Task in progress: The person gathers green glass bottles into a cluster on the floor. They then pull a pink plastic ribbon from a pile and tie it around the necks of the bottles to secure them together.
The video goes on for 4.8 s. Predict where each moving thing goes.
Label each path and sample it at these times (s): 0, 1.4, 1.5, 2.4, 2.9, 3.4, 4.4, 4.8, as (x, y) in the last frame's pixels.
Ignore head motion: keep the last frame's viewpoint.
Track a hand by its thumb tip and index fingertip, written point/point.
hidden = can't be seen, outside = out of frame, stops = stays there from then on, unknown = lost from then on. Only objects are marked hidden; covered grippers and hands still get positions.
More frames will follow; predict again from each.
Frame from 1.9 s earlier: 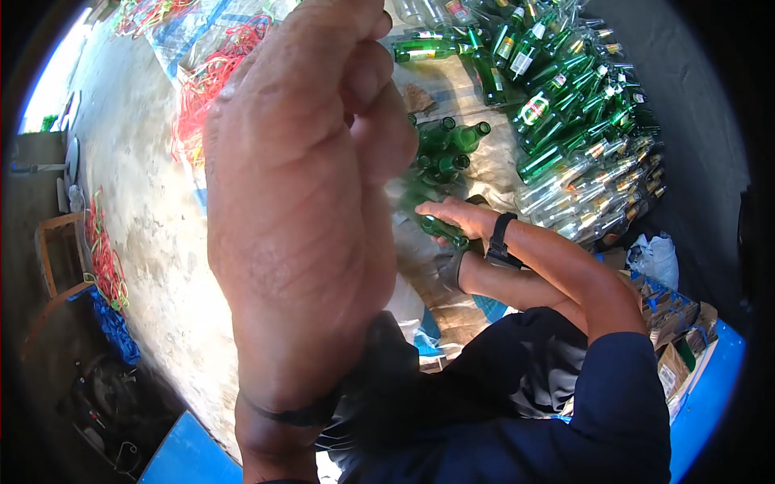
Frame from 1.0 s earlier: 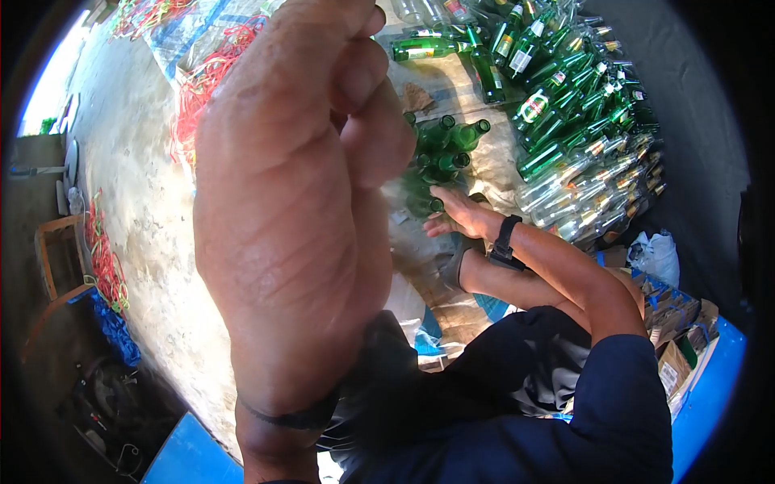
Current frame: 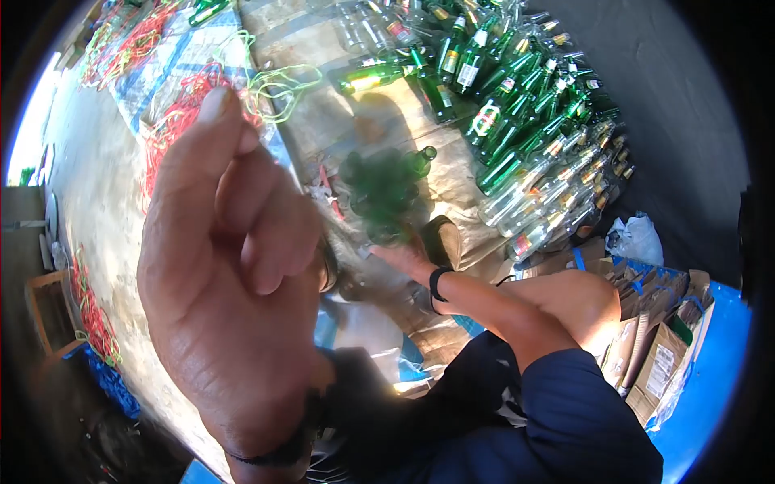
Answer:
green bottle with red and white label: (487, 117) (487, 117) (487, 117) (487, 117) (490, 114) (488, 117) (481, 136) (482, 159)
left hand: (206, 111)/(234, 137) (236, 96)/(268, 127) (241, 96)/(270, 124) (272, 91)/(304, 98) (304, 82)/(331, 105) (303, 72)/(322, 68) (413, 51)/(412, 84) (390, 59)/(377, 93)
right hand: (373, 246)/(383, 218) (375, 240)/(379, 218) (375, 242)/(384, 216) (453, 231)/(449, 225) (510, 99)/(514, 93) (506, 81)/(511, 77) (496, 122)/(503, 122) (502, 143)/(506, 143)

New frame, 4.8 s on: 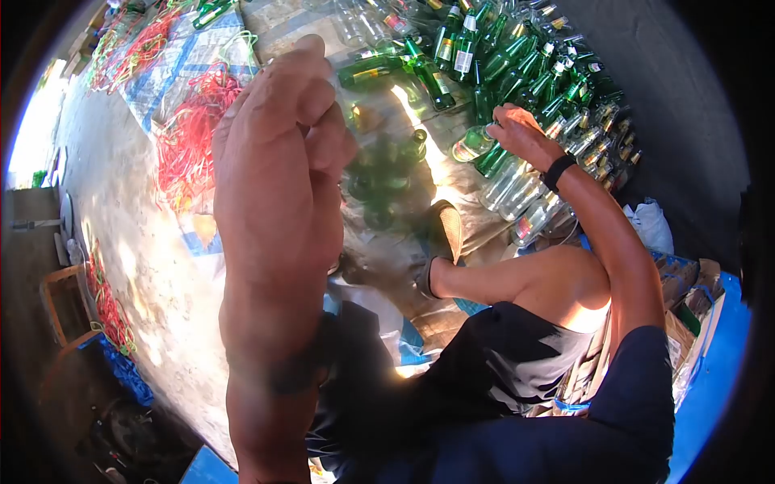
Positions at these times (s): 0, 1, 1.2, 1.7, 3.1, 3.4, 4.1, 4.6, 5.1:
green bottle with red and white label: (476, 142) (437, 171) (424, 180) (414, 195) (409, 203) (414, 202) (428, 177) (446, 158) (455, 129)
left hand: (314, 49)/(303, 76) (306, 42)/(291, 77) (303, 47)/(281, 85) (296, 50)/(279, 81) (296, 54)/(290, 79) (292, 52)/(287, 76) (309, 50)/(305, 73) (327, 48)/(313, 76) (354, 43)/(344, 70)
right hand: (495, 125)/(499, 124) (443, 166)/(449, 156) (433, 183)/(438, 169) (428, 203)/(432, 186) (419, 216)/(420, 194) (430, 202)/(431, 184) (443, 177)/(445, 161) (459, 149)/(467, 141) (466, 123)/(471, 113)

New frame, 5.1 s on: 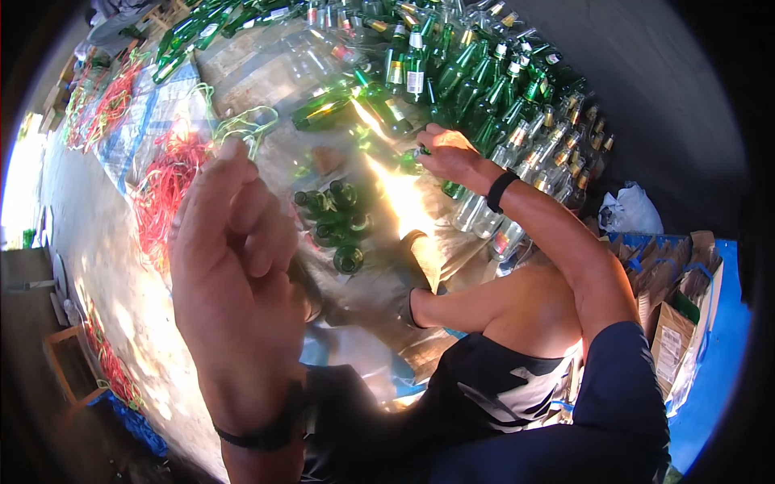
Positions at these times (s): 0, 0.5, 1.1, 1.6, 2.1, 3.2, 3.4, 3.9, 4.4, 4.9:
plain green glass bottle: (462, 166) (462, 166) (462, 166) (463, 160) (452, 160) (424, 206) (408, 218) (389, 213) (377, 208) (381, 211)
left hand: (229, 150)/(223, 188) (243, 141)/(257, 156) (241, 138)/(264, 149) (268, 136)/(287, 149) (261, 141)/(282, 152) (246, 147)/(243, 183) (243, 150)/(245, 181) (249, 150)/(250, 183) stops
right hand: (418, 153)/(422, 142) (455, 140)/(447, 124) (494, 127)/(493, 111) (473, 115)/(484, 107) (461, 121)/(470, 114) (444, 189)/(447, 173) (428, 202)/(429, 188) (400, 211)/(400, 198) (395, 215)/(390, 198) (395, 215)/(387, 191)

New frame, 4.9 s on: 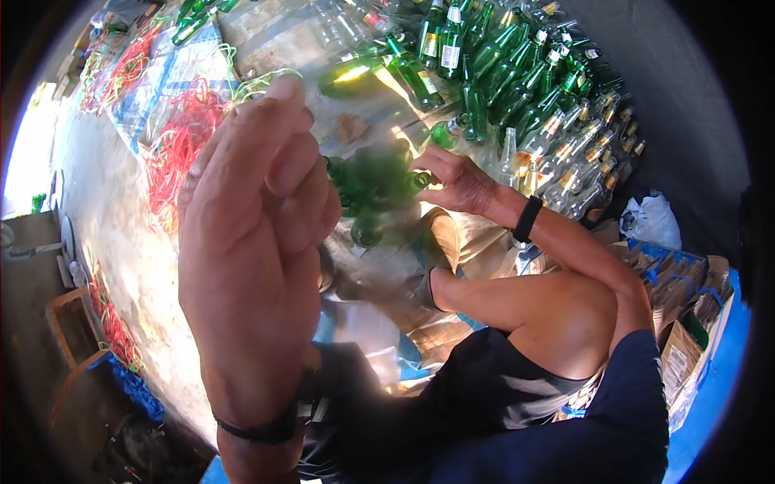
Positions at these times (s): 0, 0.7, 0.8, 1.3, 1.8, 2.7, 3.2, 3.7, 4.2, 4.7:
green bottle with red and white label: (448, 131) (448, 131) (448, 131) (448, 131) (453, 136) (420, 222) (395, 227) (395, 226) (398, 221) (398, 221)
left hand: (283, 87)/(272, 133) (236, 102)/(238, 138) (221, 110)/(235, 134) (210, 105)/(218, 130) (215, 109)/(240, 123) (247, 100)/(254, 133) (234, 98)/(230, 148) (224, 109)/(221, 151) (239, 101)/(242, 143) (209, 120)/(221, 153)
right hand: (423, 190)/(417, 164) (479, 95)/(486, 91) (480, 96)/(487, 89) (472, 124)/(464, 106) (457, 136)/(461, 122) (429, 226)/(425, 211) (407, 234)/(400, 219) (406, 235)/(398, 215) (407, 203)/(413, 186) (467, 106)/(484, 94)

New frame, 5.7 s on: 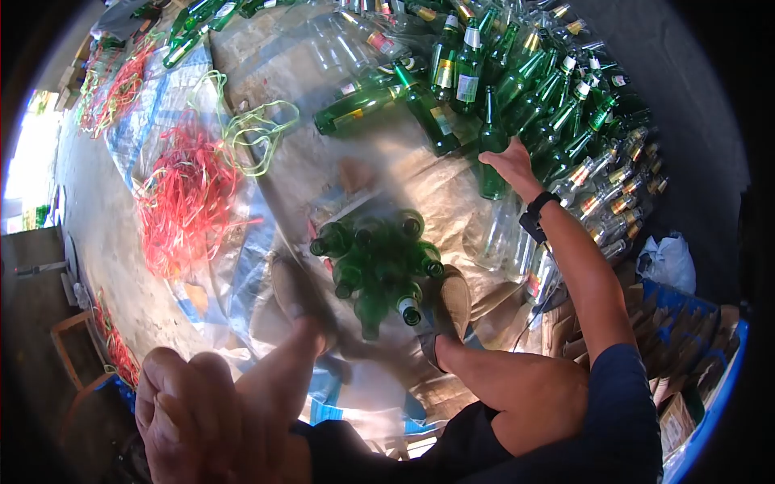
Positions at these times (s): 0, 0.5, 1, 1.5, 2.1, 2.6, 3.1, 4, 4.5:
plain green glass bottle: (492, 155) (550, 211) outside outside (481, 416) (463, 327) (451, 316) (432, 297) (434, 299)
left hand: (171, 401)/(192, 431) (441, 450)/(439, 420) (560, 477)/(569, 413) (513, 462)/(517, 416) (463, 483)/(457, 431) (467, 472)/(471, 423) (473, 465)/(482, 427) (125, 478)/(119, 426) outside/(154, 441)
right hand: (484, 154)/(507, 143) (534, 216)/(544, 161) outside/(636, 418) outside/(624, 452) (500, 399)/(514, 377) (471, 326)/(480, 306) (456, 289)/(464, 275) (448, 306)/(456, 298) (450, 307)/(456, 291)

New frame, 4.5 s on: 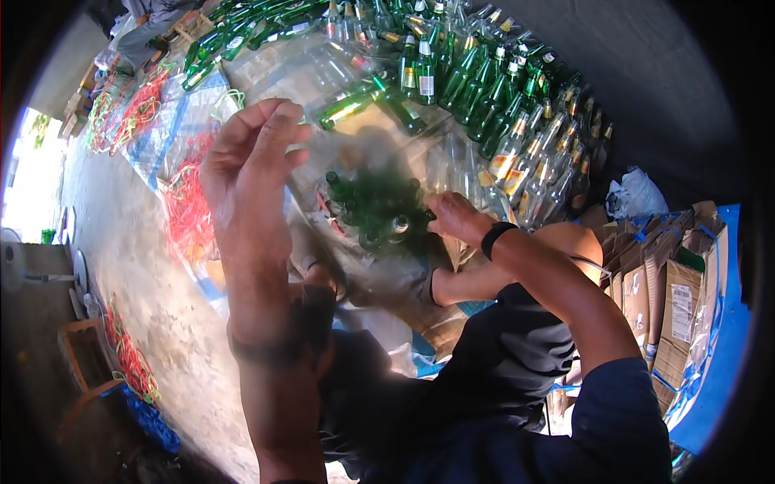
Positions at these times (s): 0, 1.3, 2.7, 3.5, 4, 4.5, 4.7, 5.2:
green bottle with small yellow label: (401, 110) (401, 110) (392, 98) (414, 111) (420, 134) (418, 133) (415, 129) (414, 117)
left hand: (285, 104)/(286, 102) (313, 103)/(314, 103) (287, 87)/(285, 90) (267, 121)/(273, 121) (274, 108)/(274, 117) (245, 158)/(244, 176) (278, 120)/(269, 120) (289, 103)/(282, 106)
right hand: (432, 219)/(434, 208) (496, 168)/(491, 156) (405, 125)/(415, 112) (410, 135)/(412, 122) (410, 161)/(407, 159) (411, 154)/(407, 155) (407, 156)/(409, 138) (407, 140)/(410, 128)

